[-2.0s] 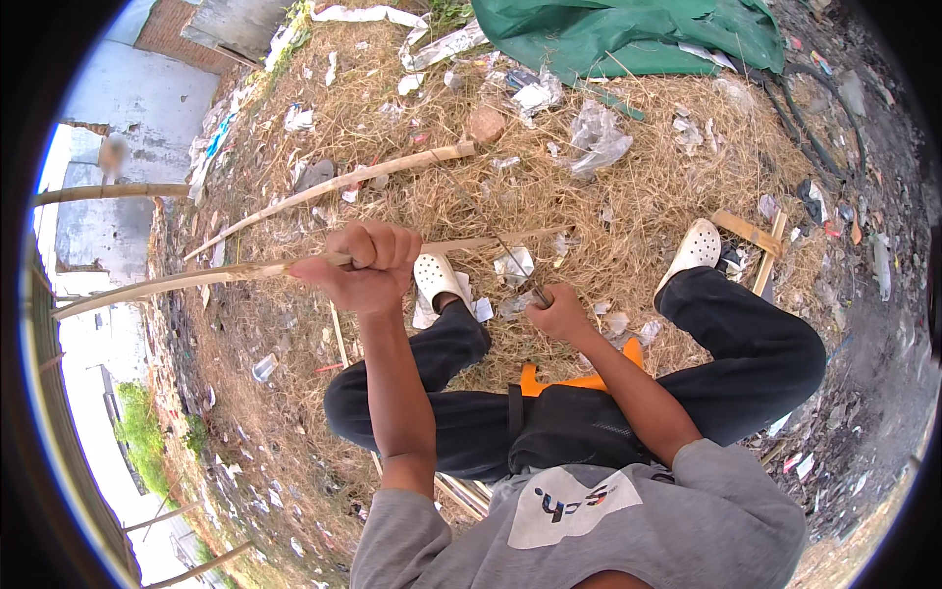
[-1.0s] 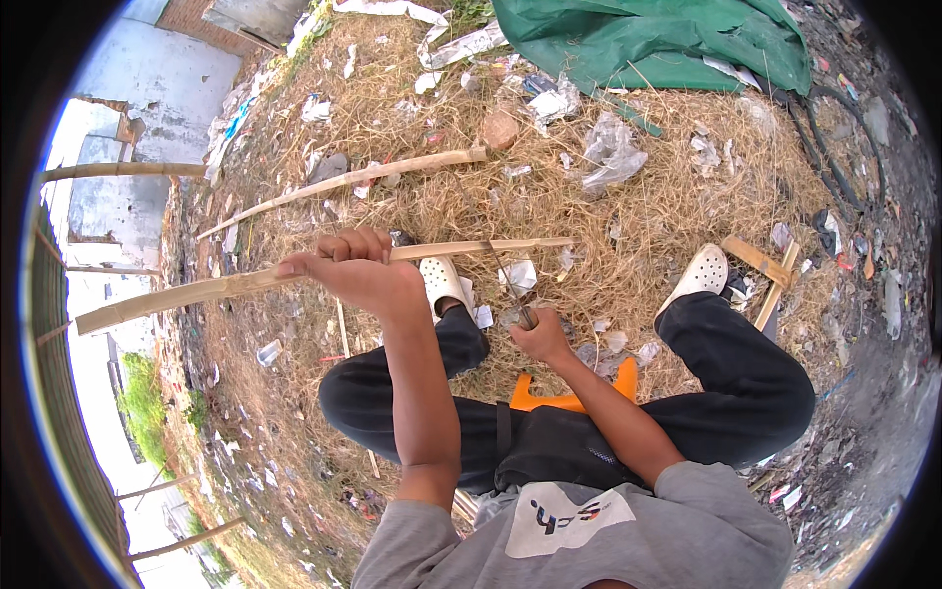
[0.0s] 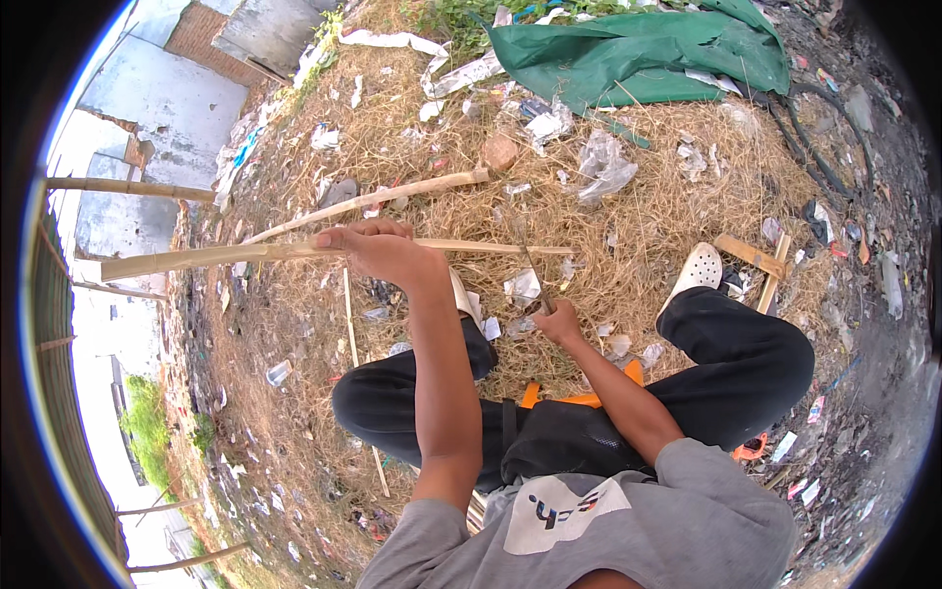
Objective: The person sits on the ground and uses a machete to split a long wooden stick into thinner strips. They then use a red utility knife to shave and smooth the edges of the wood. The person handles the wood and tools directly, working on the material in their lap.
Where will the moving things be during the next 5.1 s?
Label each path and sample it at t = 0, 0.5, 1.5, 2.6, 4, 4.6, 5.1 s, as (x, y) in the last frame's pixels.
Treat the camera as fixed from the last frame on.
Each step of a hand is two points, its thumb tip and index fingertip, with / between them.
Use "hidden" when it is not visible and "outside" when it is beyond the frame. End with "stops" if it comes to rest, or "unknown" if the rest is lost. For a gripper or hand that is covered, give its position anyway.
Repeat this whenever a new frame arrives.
long flat bamboo strip: (353, 244) (356, 236) (338, 257) (331, 293) (354, 299) (389, 297) (411, 322)
dark-bladed machete: (530, 261) (536, 251) (573, 285) (913, 342) (762, 503) (762, 503) hidden
red utility knife: hidden hidden hidden hidden hidden (729, 416) (752, 163)
left hand: (311, 249)/(377, 243) (314, 243)/(375, 241) (257, 268)/(319, 265) (206, 394)/(245, 376) (219, 409)/(259, 396) (256, 402)/(288, 396) (291, 445)/(311, 441)
right hand: (528, 313)/(539, 322) (532, 312)/(547, 319) (582, 334)/(588, 332) (841, 391)/(837, 406) (654, 431)/(656, 442) (730, 428)/(721, 433) (754, 202)/(724, 199)

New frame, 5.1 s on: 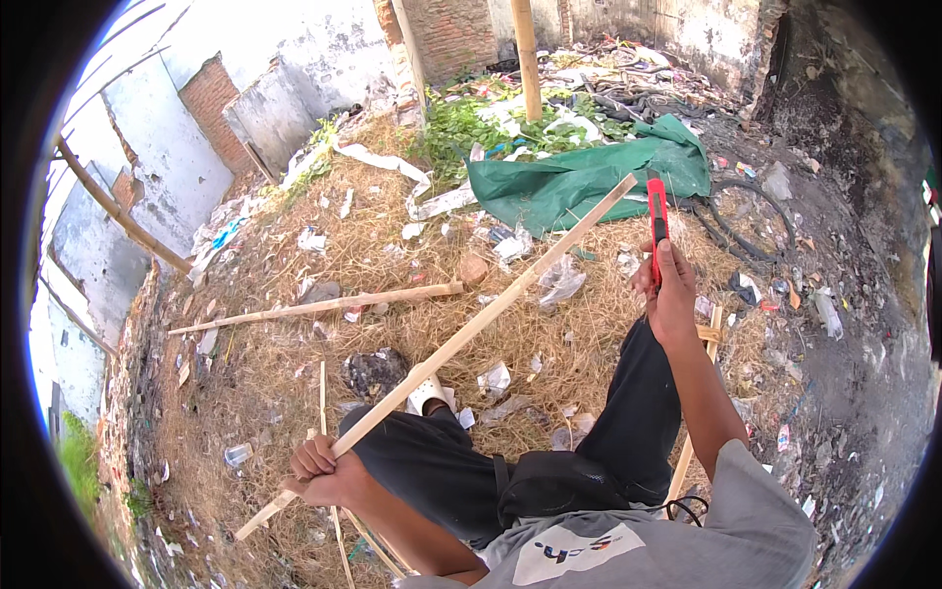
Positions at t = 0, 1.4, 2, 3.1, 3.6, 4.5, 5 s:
long flat bamboo strip: (419, 374) (515, 307) (507, 325) (498, 317) (507, 322) (520, 330) (530, 340)
red utility knife: (658, 224) (586, 181) (534, 270) (530, 289) (531, 283) (545, 267) (555, 253)
left hand: (281, 483)/(309, 476) (523, 278)/(540, 288) (510, 302)/(530, 311) (496, 307)/(520, 311) (510, 316)/(533, 323) (521, 333)/(541, 331) (533, 342)/(551, 344)
right hand: (663, 245)/(646, 251) (585, 191)/(578, 201) (530, 280)/(544, 268) (517, 306)/(551, 288) (520, 293)/(556, 273) (529, 293)/(568, 277) (540, 268)/(576, 257)

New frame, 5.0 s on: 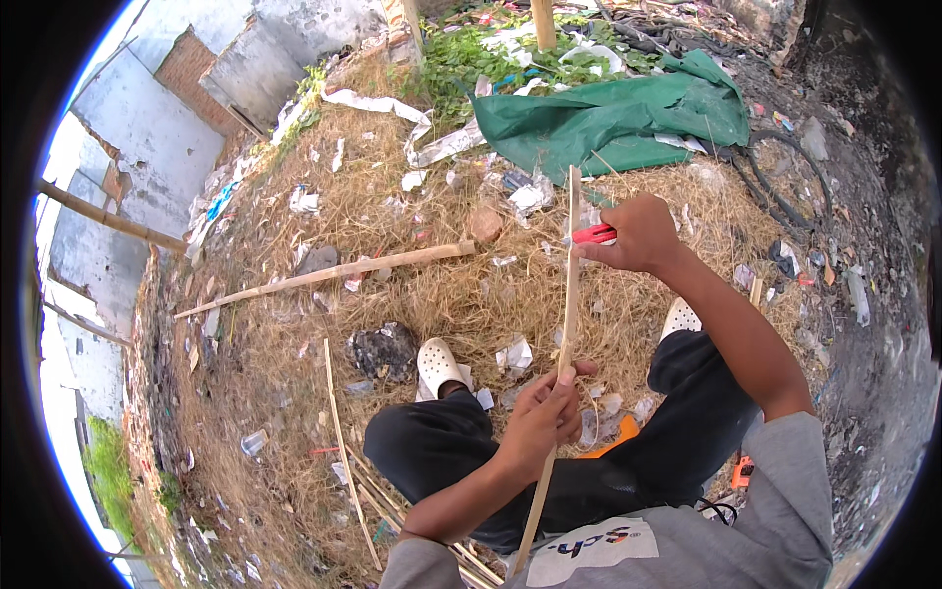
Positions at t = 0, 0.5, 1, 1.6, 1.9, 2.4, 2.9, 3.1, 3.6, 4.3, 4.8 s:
long flat bamboo strip: (565, 365) (591, 387) (537, 352) (533, 353) (533, 350) (537, 352) (538, 353) (551, 357) (541, 351) (577, 369) (533, 355)
red utility knife: (596, 234) (655, 168) (566, 317) (566, 319) (565, 305) (581, 296) (567, 319) (581, 278) (570, 289) (621, 179) (563, 314)
left hand: (570, 373)/(592, 368) (583, 399)/(611, 397) (533, 361)/(555, 346) (541, 362)/(556, 360) (540, 357)/(556, 343) (539, 371)/(555, 353) (537, 372)/(555, 352) (548, 379)/(563, 356) (550, 376)/(558, 351) (577, 401)/(586, 377) (526, 366)/(547, 356)
right hand: (578, 257)/(622, 239) (623, 170)/(660, 189) (548, 352)/(597, 312) (551, 352)/(599, 307) (551, 336)/(597, 292) (563, 329)/(611, 293) (553, 348)/(602, 307) (559, 324)/(605, 290) (557, 317)/(608, 278) (595, 190)/(636, 185) (547, 344)/(599, 302)

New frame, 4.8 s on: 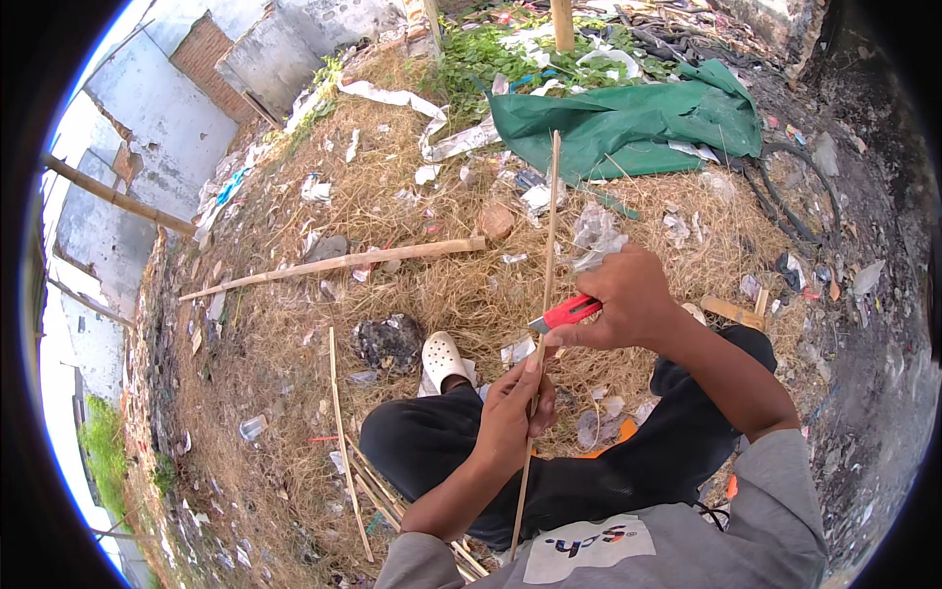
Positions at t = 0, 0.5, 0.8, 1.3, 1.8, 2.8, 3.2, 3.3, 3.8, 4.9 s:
long flat bamboo strip: (540, 350) (534, 347) (534, 347) (556, 356) (536, 347) (562, 355) (609, 374) (591, 367) (527, 345) (564, 363)
red utility knife: (571, 311) (568, 311) (569, 292) (618, 200) (571, 302) (599, 220) (666, 145) (660, 153) (564, 322) (617, 185)
left hand: (533, 361)/(553, 352) (528, 362)/(548, 347) (529, 361)/(546, 345) (549, 383)/(569, 368) (531, 369)/(547, 353) (559, 390)/(573, 370) (582, 414)/(600, 400) (570, 405)/(593, 391) (520, 368)/(539, 357) (557, 390)/(572, 373)
right hand: (555, 339)/(607, 301) (554, 343)/(606, 304) (553, 324)/(604, 285) (590, 226)/(640, 217) (554, 341)/(603, 302) (578, 246)/(624, 220) (631, 148)/(669, 170) (626, 158)/(664, 180) (550, 359)/(604, 315) (590, 203)/(638, 199)

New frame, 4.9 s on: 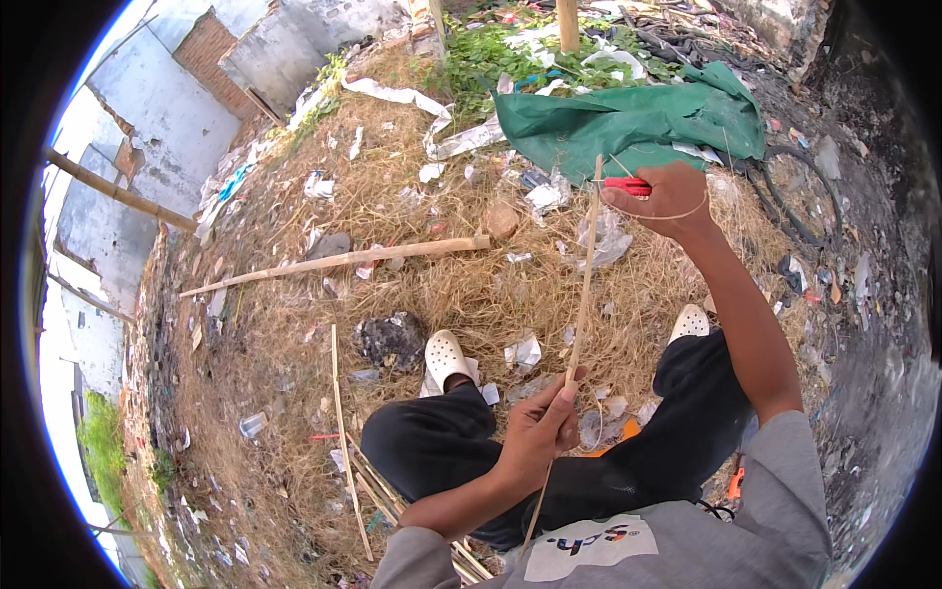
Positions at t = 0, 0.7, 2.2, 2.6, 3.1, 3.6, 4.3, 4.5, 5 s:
long flat bamboo strip: (574, 361) (544, 351) (540, 354) (544, 357) (550, 363) (561, 369) (544, 354) stops
red utility knife: (629, 186) (580, 327) (574, 326) (571, 308) (583, 268) (664, 179) (583, 313) (580, 310) (614, 262)
left hand: (567, 388)/(582, 371) (526, 370)/(562, 361) (527, 372)/(555, 371) (532, 379)/(563, 372) (538, 379)/(570, 374) (551, 387)/(583, 391) (546, 376)/(565, 382) (544, 376)/(565, 383) (552, 390)/(570, 394)
right hand: (602, 202)/(649, 199) (565, 355)/(612, 316) (559, 364)/(608, 319) (556, 340)/(603, 305) (565, 302)/(617, 273) (632, 182)/(667, 214) (569, 347)/(620, 304) (568, 344)/(615, 297) (593, 291)/(642, 269)

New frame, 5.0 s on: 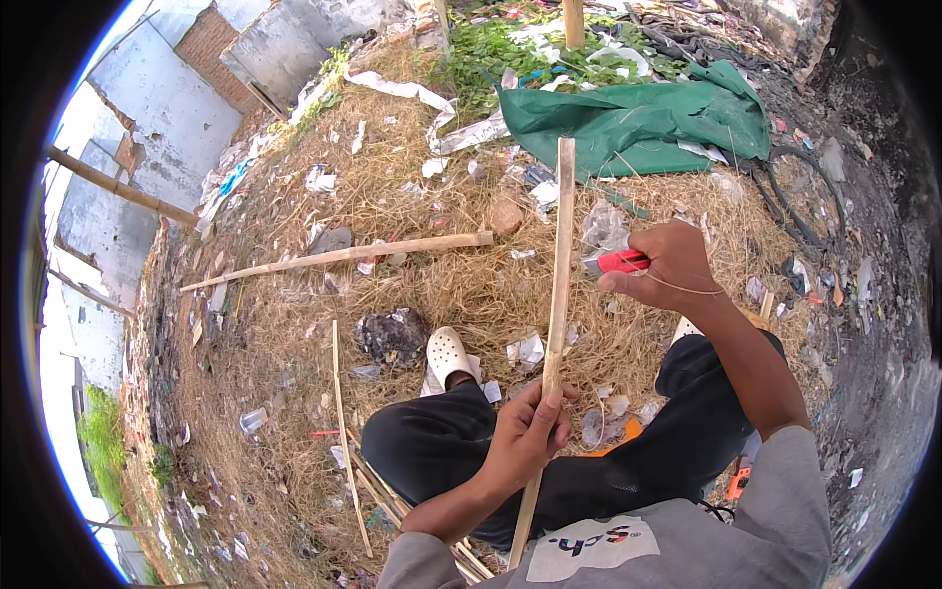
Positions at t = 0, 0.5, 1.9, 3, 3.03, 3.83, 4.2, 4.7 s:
long flat bamboo strip: (553, 356) (558, 359) (569, 372) (570, 331) (576, 329) (598, 367) (599, 376) (594, 386)
red utility knife: (621, 262) (595, 323) (622, 171) (626, 298) (622, 303) (637, 297) (640, 270) (634, 245)
left hand: (557, 392)/(575, 395) (562, 388)/(577, 392) (574, 382)/(590, 384) (564, 352)/(585, 334) (568, 350)/(591, 335) (596, 403)/(607, 372) (596, 417)/(605, 384) (593, 435)/(598, 402)
right hand: (600, 292)/(649, 270) (583, 359)/(632, 318) (601, 184)/(642, 180) (609, 333)/(656, 294) (606, 341)/(654, 299) (620, 325)/(672, 297) (621, 299)/(673, 275) (618, 269)/(667, 241)

